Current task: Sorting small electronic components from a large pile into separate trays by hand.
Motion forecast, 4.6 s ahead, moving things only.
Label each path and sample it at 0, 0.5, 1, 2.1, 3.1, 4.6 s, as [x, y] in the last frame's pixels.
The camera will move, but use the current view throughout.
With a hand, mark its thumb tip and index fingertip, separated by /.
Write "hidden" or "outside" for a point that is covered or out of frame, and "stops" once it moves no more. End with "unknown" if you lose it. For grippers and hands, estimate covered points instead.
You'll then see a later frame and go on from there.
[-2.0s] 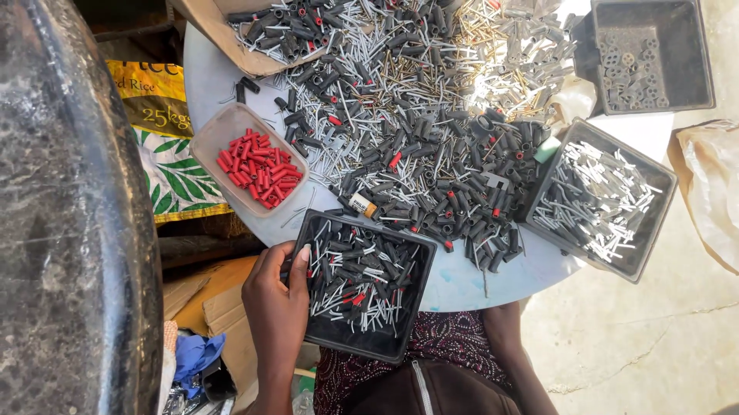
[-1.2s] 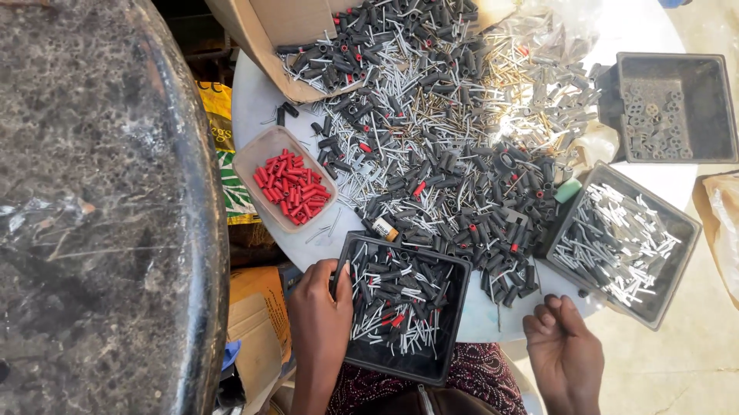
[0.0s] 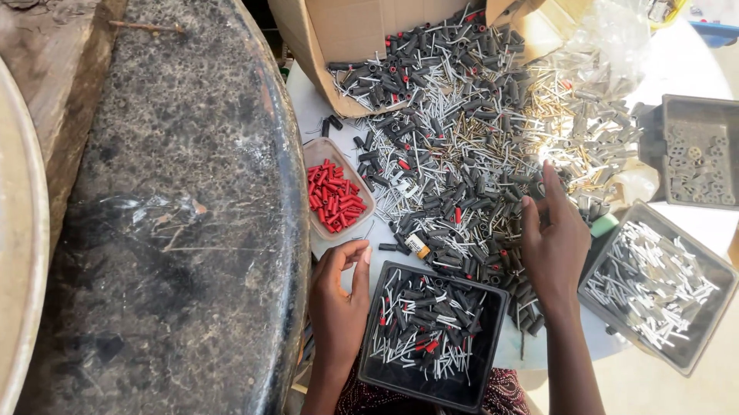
left hand: [364, 256]/[367, 247] [365, 263]/[369, 254] [376, 255]/[379, 247] [460, 217]/[456, 210] [422, 205]/[427, 198] [375, 242]/[371, 225]
right hand: [529, 200]/[549, 162] [511, 209]/[525, 210] [483, 260]/[460, 240] [492, 224]/[498, 219] [480, 227]/[481, 225] [420, 167]/[412, 172]

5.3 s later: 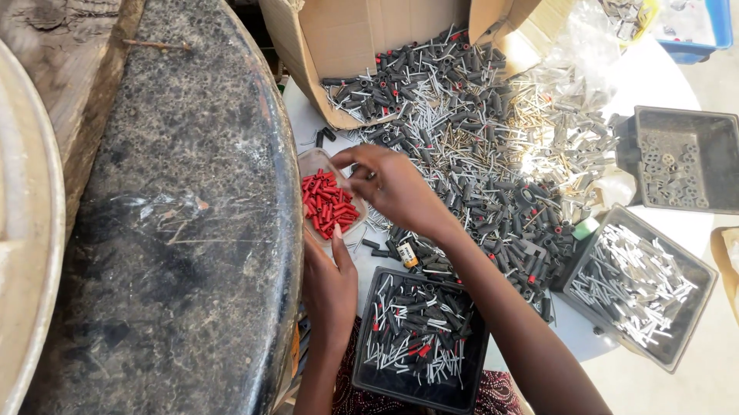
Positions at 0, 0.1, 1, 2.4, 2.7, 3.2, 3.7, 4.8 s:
small black plastic sleeve: hidden hidden hidden [395, 230] [406, 241] [410, 246] [414, 244] [433, 239]
left hand: [333, 227]/[296, 208] [331, 230]/[295, 208] [403, 155]/[405, 146] [402, 237]/[406, 222] [418, 245]/[416, 231] [417, 252]/[416, 242] [423, 251]/[420, 241] [434, 246]/[434, 232]
right hand: [347, 183]/[333, 162] [385, 161]/[376, 145] [453, 188]/[455, 184] [497, 216]/[495, 206] [477, 191]/[486, 176] [447, 182]/[462, 155] [441, 210]/[431, 199] [513, 164]/[518, 174]

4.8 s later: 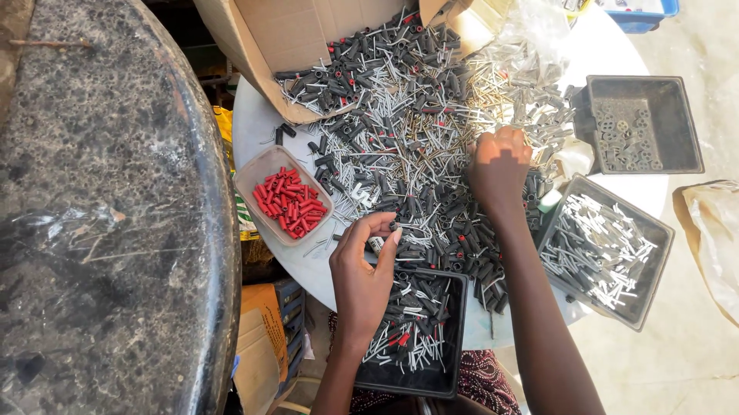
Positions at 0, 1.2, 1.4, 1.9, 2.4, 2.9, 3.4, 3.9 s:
small dark gray plastic sleeve: hidden hidden hidden [461, 205] [461, 246] [435, 285] hidden hidden
left hand: [395, 233]/[393, 218] [399, 220]/[385, 197] [400, 228]/[390, 208] [394, 226]/[388, 206] [320, 228]/[310, 210] [313, 225]/[308, 206] [317, 223]/[305, 199] [327, 223]/[316, 200]
right hand: [473, 144]/[480, 153] [473, 197]/[464, 187] [467, 209]/[459, 194] [463, 217]/[468, 208] [460, 259]/[465, 249] [440, 298]/[440, 290] [453, 251]/[453, 240] [462, 206]/[456, 200]

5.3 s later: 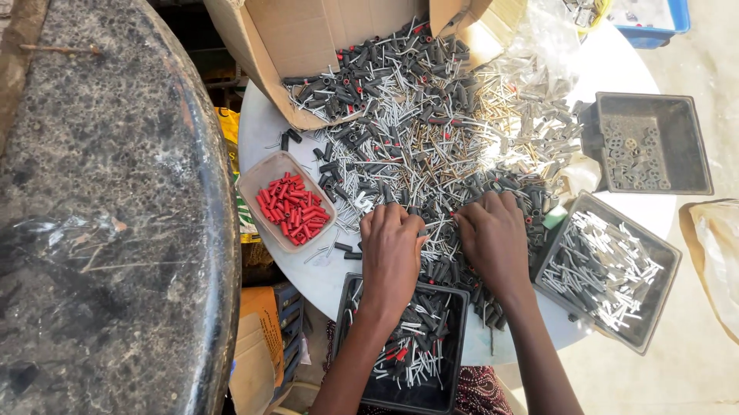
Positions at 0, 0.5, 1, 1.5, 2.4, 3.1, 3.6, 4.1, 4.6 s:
small black plastic sleeve: hidden hidden hidden [401, 214] [369, 226] hidden hidden hidden hidden
small red plastic sleeve: hidden hidden hidden hidden hidden [464, 217] [453, 222] [370, 212] hidden
left hand: [426, 239]/[421, 231] [418, 241]/[417, 229] [417, 238]/[417, 225] [405, 217]/[400, 212] [378, 224]/[374, 219] [333, 232]/[333, 222] [325, 248]/[325, 236] [335, 254]/[323, 238] [315, 244]/[303, 232]
right hand: [457, 215]/[460, 216] [454, 216]/[456, 197] [432, 228]/[436, 224] [458, 223]/[466, 222] [442, 220]/[446, 217] [468, 213]/[470, 221] [460, 223]/[459, 221] [372, 212]/[363, 205] [335, 208]/[325, 205]

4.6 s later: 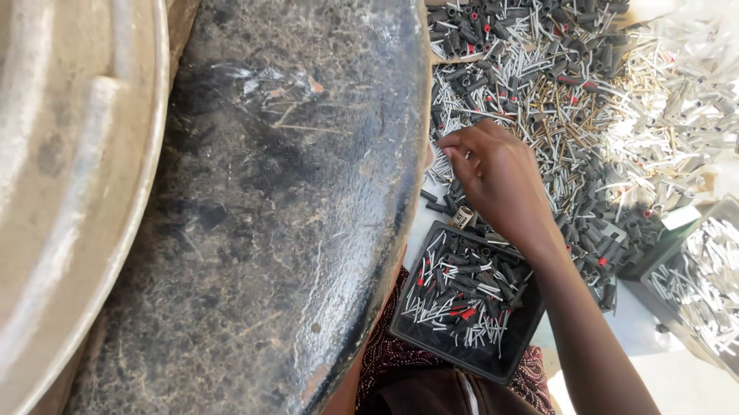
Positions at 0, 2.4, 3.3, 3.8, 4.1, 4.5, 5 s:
left hand: [418, 186]/[409, 171] [410, 217]/[396, 203] [544, 81]/[537, 57] [527, 1]/outside outside [516, 39]/[528, 22] [518, 71]/[527, 62]
right hand: [452, 152]/[440, 148] [434, 180]/[441, 168] [568, 233]/[584, 201] [567, 228]/[583, 201] [566, 228]/[577, 203] [564, 231]/[571, 206] [561, 231]/[567, 207]

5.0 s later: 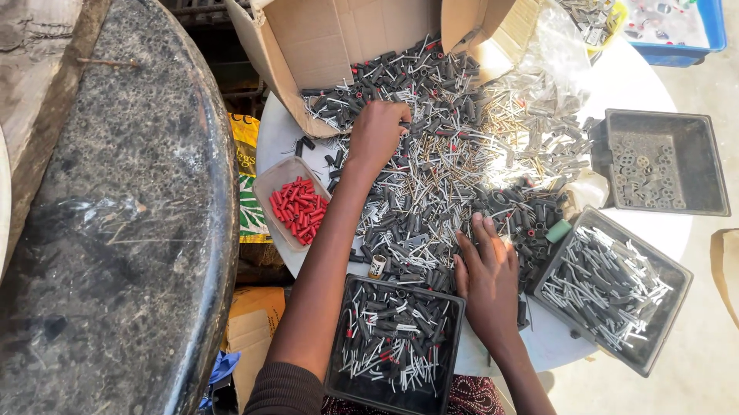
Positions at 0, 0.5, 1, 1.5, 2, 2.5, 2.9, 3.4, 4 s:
small black plastic sleeve: hidden [401, 145] [389, 221] [367, 241] [370, 253] stops
thin metal pin: hidden hidden hidden hidden hidden [484, 268] [478, 265] [458, 268] hidden
left hand: [402, 129]/[407, 121] [407, 150]/[411, 143] [389, 219]/[396, 206] [379, 242]/[373, 236] [372, 256]/[368, 249] [367, 253]/[368, 245] [380, 257]/[381, 249] stops
right hand: [459, 259]/[458, 237] [456, 256]/[457, 235] [450, 260]/[448, 247] [458, 258]/[465, 253] [513, 245]/[517, 243] [485, 269]/[490, 255] [479, 265]/[481, 259] [458, 269]/[468, 269] [527, 220]/[539, 223]

